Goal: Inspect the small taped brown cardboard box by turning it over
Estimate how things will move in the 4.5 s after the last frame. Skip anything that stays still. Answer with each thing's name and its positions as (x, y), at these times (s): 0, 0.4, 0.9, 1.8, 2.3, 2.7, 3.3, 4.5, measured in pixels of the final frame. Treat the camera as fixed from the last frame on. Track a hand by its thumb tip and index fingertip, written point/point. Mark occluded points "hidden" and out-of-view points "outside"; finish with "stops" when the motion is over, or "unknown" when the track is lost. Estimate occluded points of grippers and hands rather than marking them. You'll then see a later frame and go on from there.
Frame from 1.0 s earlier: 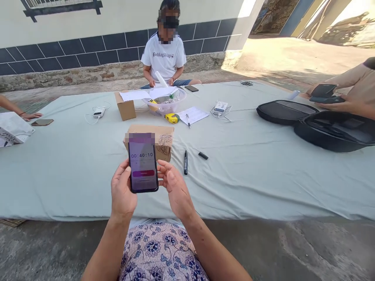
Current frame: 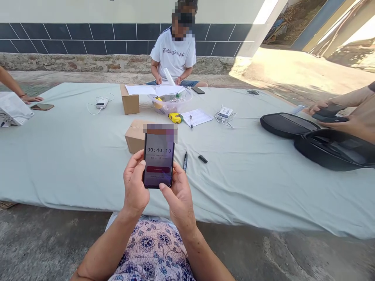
black smartphone: (159, 158) (159, 159) (157, 160) (156, 160) (151, 160) (146, 157) (121, 157) (121, 158)
left hand: (144, 159)/(146, 152) (144, 161)/(145, 153) (143, 162)/(144, 155) (142, 162)/(143, 155) (139, 162)/(140, 154) (133, 160)/(134, 153) (111, 161)/(113, 155) (110, 163)/(113, 157)
right hand: (161, 182)/(169, 160) (164, 180)/(167, 164) (163, 179)/(165, 165) (162, 175)/(162, 165) (161, 174)/(158, 164) (162, 174)/(161, 164) (173, 168)/(173, 160) (175, 166)/(177, 160)

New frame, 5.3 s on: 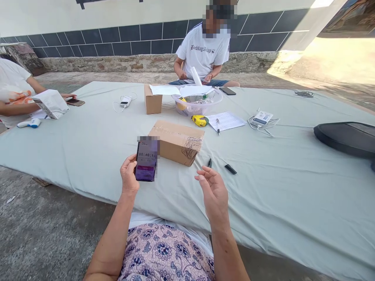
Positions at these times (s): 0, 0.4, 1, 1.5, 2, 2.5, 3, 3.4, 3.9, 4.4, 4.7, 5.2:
black smartphone: (146, 159) (153, 161) (178, 172) (181, 175) (181, 174) (181, 175) (179, 174) (165, 165) (146, 158) (128, 157) stops
left hand: (137, 162)/(139, 155) (143, 163)/(144, 157) (161, 172)/(163, 165) (166, 173)/(166, 167) (163, 173)/(165, 166) (164, 173)/(166, 167) (162, 173)/(164, 166) (151, 166)/(152, 159) (134, 161)/(135, 155) (121, 151)/(120, 151) (122, 145)/(122, 139) (162, 131)/(149, 119)
right hand: (201, 175)/(201, 168) (199, 175)/(200, 168) (203, 179)/(200, 170) (203, 180)/(197, 169) (204, 181)/(198, 169) (203, 181)/(198, 169) (201, 179)/(197, 169) (201, 178)/(196, 169) (204, 174)/(200, 167) (202, 175)/(200, 168) (200, 173)/(200, 168) (196, 163)/(201, 153)

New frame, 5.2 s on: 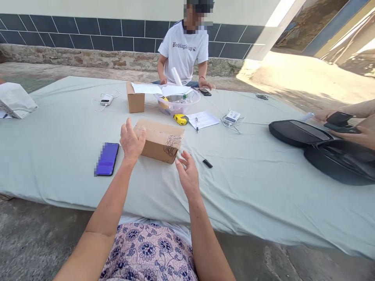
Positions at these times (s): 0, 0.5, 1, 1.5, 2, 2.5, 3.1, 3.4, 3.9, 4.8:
taped brown cardboard box with scribbles: (158, 141) (160, 158) (153, 160) (172, 164) (168, 162) (168, 160) (168, 161) (166, 159) (155, 149) (161, 161)
left hand: (143, 131)/(129, 119) (146, 147)/(139, 141) (127, 143)/(124, 153) (137, 154)/(140, 163) (141, 156)/(142, 148) (161, 170)/(148, 146) (173, 189)/(156, 150) (172, 185)/(153, 147) unknown
right hand: (177, 161)/(182, 151) (182, 168)/(185, 155) (186, 169)/(184, 159) (206, 168)/(202, 158) (171, 174)/(201, 150) (170, 175)/(203, 151) (182, 170)/(197, 152) (178, 172)/(196, 151) (150, 189)/(178, 157) (184, 187)/(182, 169)

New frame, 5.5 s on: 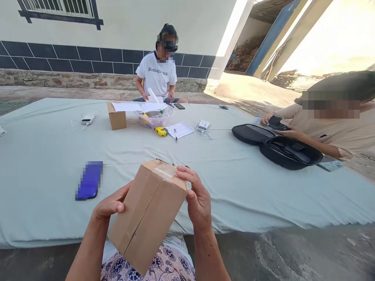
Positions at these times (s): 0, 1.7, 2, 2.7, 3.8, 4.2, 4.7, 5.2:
taped brown cardboard box with scribbles: (149, 213) (129, 186) (131, 173) (135, 168) (138, 170) (140, 171) (146, 170) (144, 169)
right hand: (188, 190)/(176, 175) (172, 203)/(157, 171) (171, 189)/(159, 170) (169, 186)/(174, 164) (177, 185)/(164, 176) (178, 186)/(165, 177) (159, 185)/(184, 163) (153, 189)/(180, 162)

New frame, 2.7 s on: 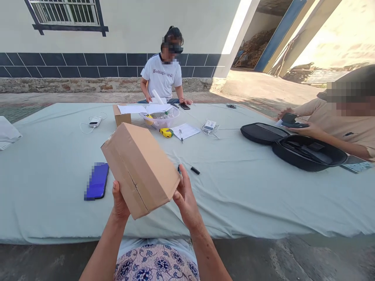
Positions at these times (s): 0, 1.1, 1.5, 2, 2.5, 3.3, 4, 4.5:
taped brown cardboard box with scribbles: (141, 169) (144, 171) (146, 172) (151, 171) (150, 170) (148, 171) (153, 181) (152, 167)
left hand: (114, 180)/(130, 166) (110, 174)/(125, 162) (115, 171)/(133, 162) (124, 171)/(147, 165) (122, 172)/(141, 164) (115, 175)/(138, 167) (120, 176)/(127, 165) (142, 184)/(124, 169)
right hand: (175, 187)/(180, 165) (184, 186)/(170, 178) (184, 187)/(171, 179) (166, 186)/(191, 164) (159, 190)/(186, 163) (174, 186)/(177, 169) (184, 188)/(190, 164) (182, 165)/(177, 151)

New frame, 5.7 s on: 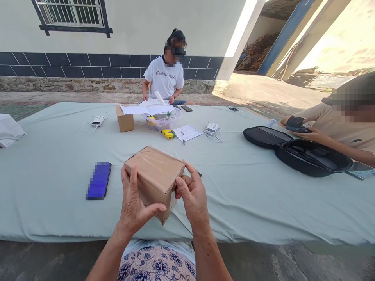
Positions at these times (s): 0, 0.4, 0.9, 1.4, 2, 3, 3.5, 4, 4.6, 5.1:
taped brown cardboard box with scribbles: (155, 180) (155, 179) (144, 173) (149, 173) (159, 181) (147, 174) (161, 172) (159, 166) (154, 168) (153, 166)
left hand: (165, 203)/(135, 164) (161, 197)/(135, 165) (117, 174)/(115, 165) (120, 169)/(126, 168) (126, 172)/(130, 177) (119, 171)/(122, 170) (126, 172)/(137, 171) (123, 173)/(129, 169) (137, 174)/(131, 164) (128, 174)/(127, 170)
right hand: (176, 174)/(181, 162) (171, 178)/(181, 160) (172, 178)/(187, 160) (175, 183)/(183, 161) (187, 176)/(192, 159) (181, 183)/(177, 164) (201, 178)/(193, 165) (198, 170)/(180, 166) (173, 177)/(175, 165) (181, 177)/(181, 171)

